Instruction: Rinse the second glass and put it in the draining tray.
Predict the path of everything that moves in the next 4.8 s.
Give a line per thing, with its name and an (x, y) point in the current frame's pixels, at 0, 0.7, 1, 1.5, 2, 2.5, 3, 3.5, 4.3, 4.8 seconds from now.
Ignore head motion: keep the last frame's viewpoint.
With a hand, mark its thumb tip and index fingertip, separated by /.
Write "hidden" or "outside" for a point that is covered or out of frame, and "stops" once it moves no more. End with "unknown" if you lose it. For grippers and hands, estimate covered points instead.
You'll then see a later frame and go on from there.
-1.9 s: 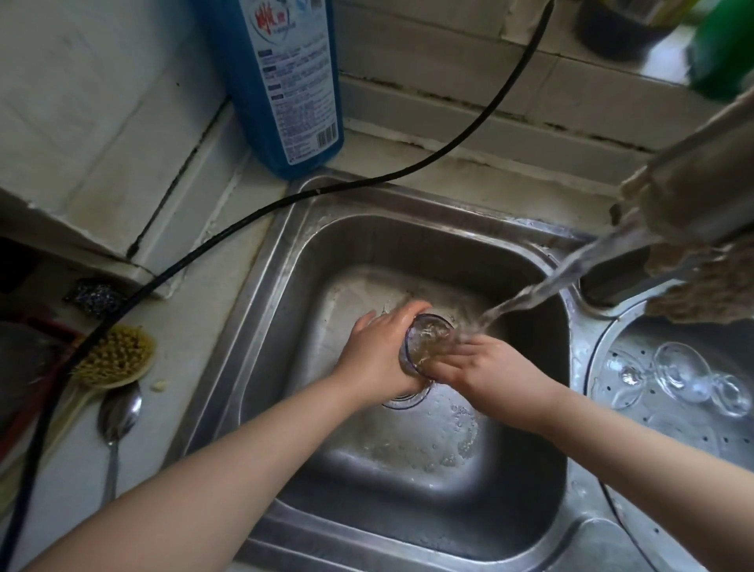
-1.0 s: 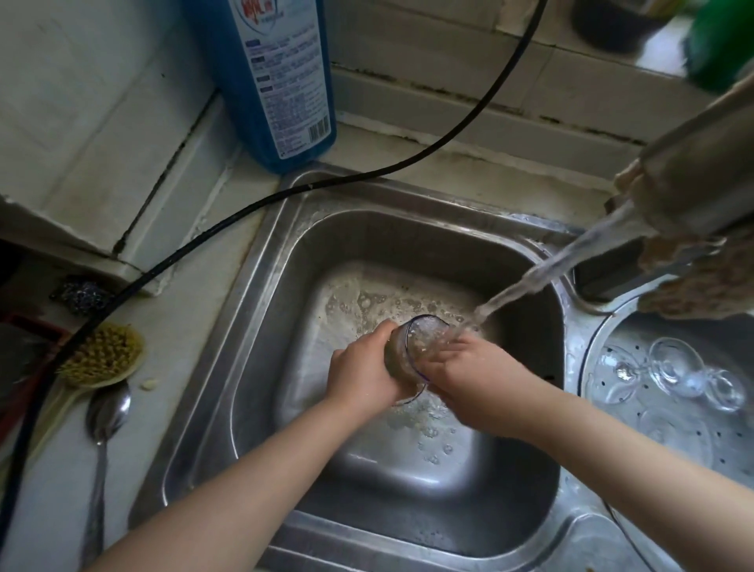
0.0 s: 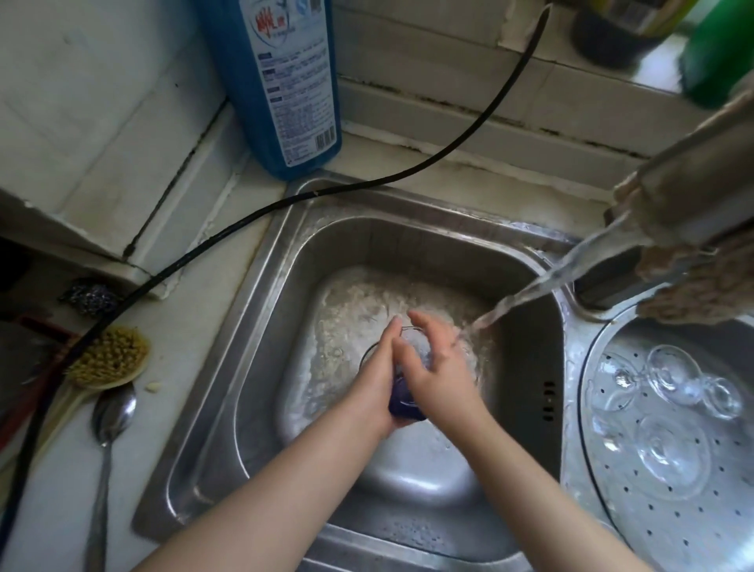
blue-tinted glass tumbler: (409, 375) (428, 358) (433, 361) (437, 354) (440, 341) (455, 326) (454, 328) (454, 334) (438, 376) (438, 368)
left hand: (407, 320)/(438, 347) (421, 302)/(461, 335) (411, 296)/(457, 332) (467, 402)/(440, 313) (449, 374)/(442, 306) (461, 359)/(455, 284) (457, 350)/(443, 291) (473, 362)/(450, 305) (456, 307)/(496, 338) (430, 304)/(482, 343)
right hand: (398, 339)/(398, 317) (425, 319)/(411, 318) (433, 323)/(439, 328) (440, 303)/(457, 347) (437, 415)/(415, 356) (459, 394)/(452, 375) (423, 362)/(416, 357) (441, 379)/(420, 359) (458, 317)/(466, 279) (466, 288)/(485, 267)

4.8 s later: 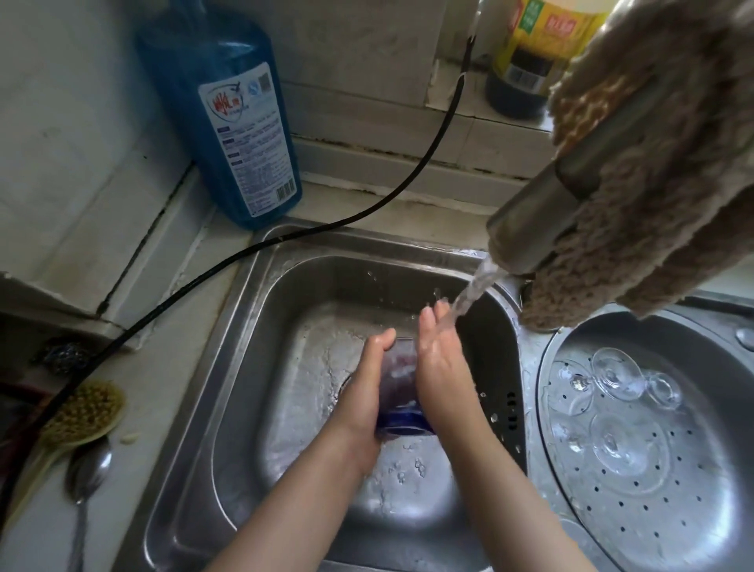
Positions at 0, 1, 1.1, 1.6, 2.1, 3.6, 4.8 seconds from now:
blue-tinted glass tumbler: (401, 389) (404, 378) (416, 378) (406, 358) (413, 340) (427, 396) (407, 360)
left hand: (387, 331)/(437, 362) (443, 410)/(404, 324) (454, 411)/(399, 309) (426, 411)/(418, 327) (414, 388)/(413, 325) (455, 376)/(434, 341) (402, 287)/(430, 333)
right hand: (417, 313)/(436, 293) (393, 336)/(441, 376) (404, 329)/(457, 374) (468, 411)/(428, 391) (392, 377)/(379, 353) (412, 312)/(414, 355) (421, 318)/(437, 284)

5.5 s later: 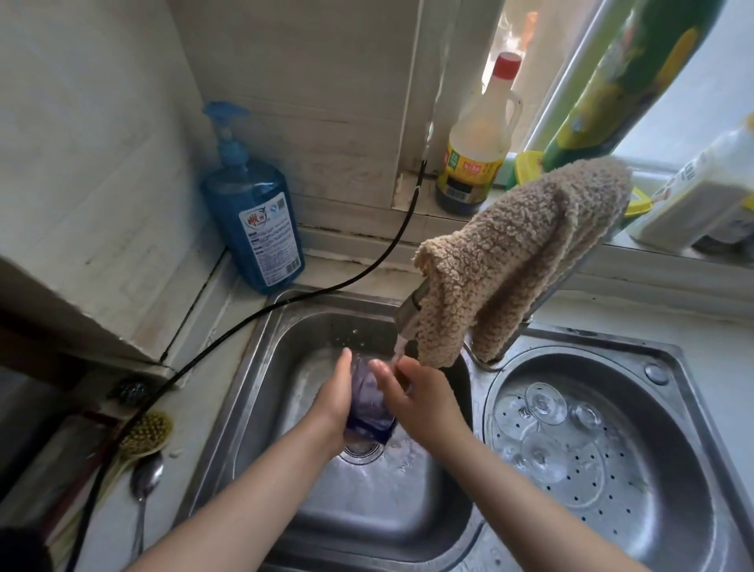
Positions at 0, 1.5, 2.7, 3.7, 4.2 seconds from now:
blue-tinted glass tumbler: (371, 401) (375, 383) (374, 386) (376, 373) (379, 383)
left hand: (354, 348)/(388, 380) (400, 416)/(393, 371) (409, 430)/(396, 377) (382, 337)/(415, 358) (383, 346)/(415, 366)
right hand: (370, 361)/(386, 393) (378, 382)/(388, 393) (357, 368)/(378, 383) (358, 372)/(375, 329) (391, 347)/(380, 358)

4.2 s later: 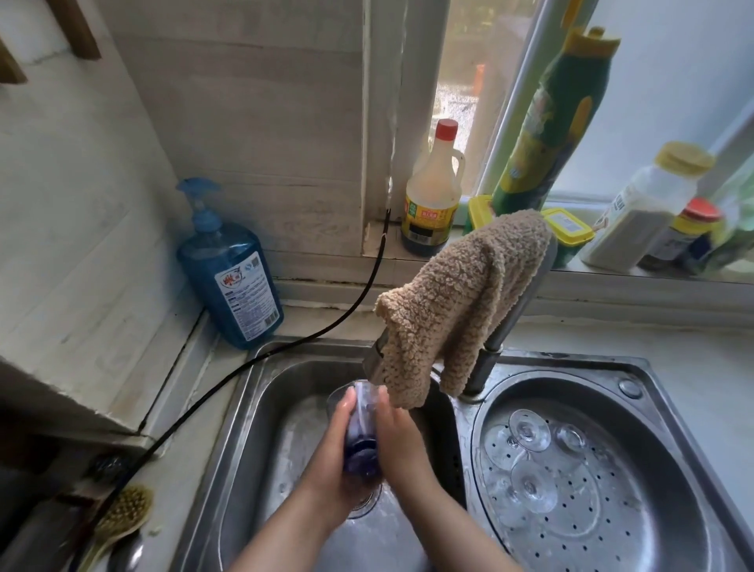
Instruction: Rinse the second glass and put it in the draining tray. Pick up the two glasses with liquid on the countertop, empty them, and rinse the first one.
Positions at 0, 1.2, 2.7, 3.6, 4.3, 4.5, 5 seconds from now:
blue-tinted glass tumbler: (360, 429) (352, 423) (599, 500) (578, 455) (590, 443) stops
left hand: (360, 392)/(395, 408) (332, 398)/(362, 403) (514, 492)/(475, 456) (498, 503)/(467, 451) (632, 473)/(602, 428) outside outside
right hand: (369, 392)/(361, 403) (349, 449)/(363, 408) (586, 511)/(613, 499) (584, 467)/(590, 433) outside/(707, 527) outside outside

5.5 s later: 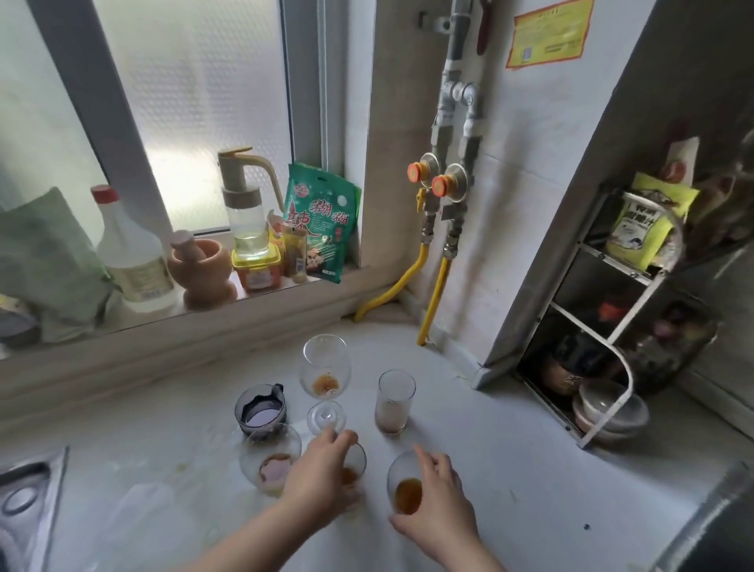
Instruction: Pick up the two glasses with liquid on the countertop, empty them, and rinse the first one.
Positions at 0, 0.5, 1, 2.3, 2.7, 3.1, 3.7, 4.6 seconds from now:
wide clear glass tumbler: (409, 484) outside outside outside outside outside outside outside
tall clear drinking glass: (349, 466) outside hidden outside outside outside stops
left hand: (358, 481)/(359, 431) outside/(114, 535) unknown
right hand: (386, 505)/(414, 430) outside/(234, 497) unknown

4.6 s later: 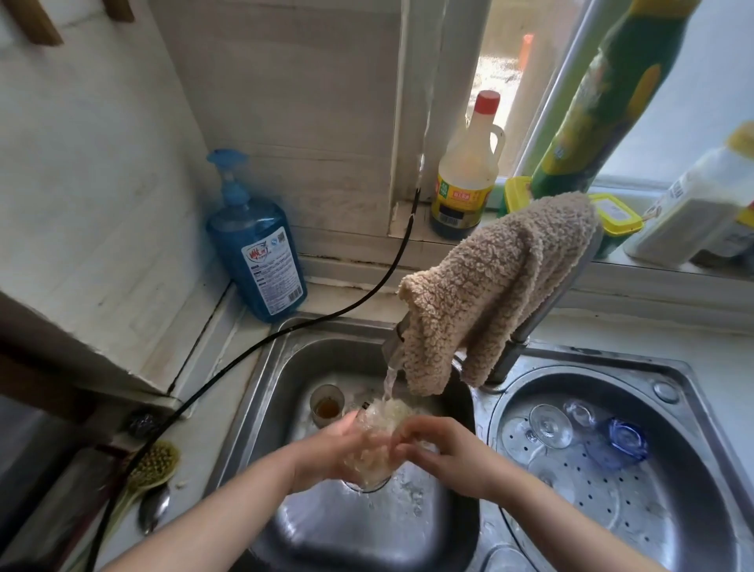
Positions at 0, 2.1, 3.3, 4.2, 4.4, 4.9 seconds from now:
wide clear glass tumbler: (377, 439) (381, 405) (378, 411) (359, 431) (368, 422) (370, 410)
left hand: (395, 441)/(383, 413) (398, 440)/(389, 385) (415, 441)/(399, 393) (357, 382)/(395, 415) (360, 389)/(377, 403) (388, 453)/(364, 380)
right hand: (394, 448)/(390, 451) (351, 418)/(377, 427) (367, 390)/(358, 407) (358, 387)/(367, 430) (358, 380)/(377, 422) (391, 456)/(366, 447)

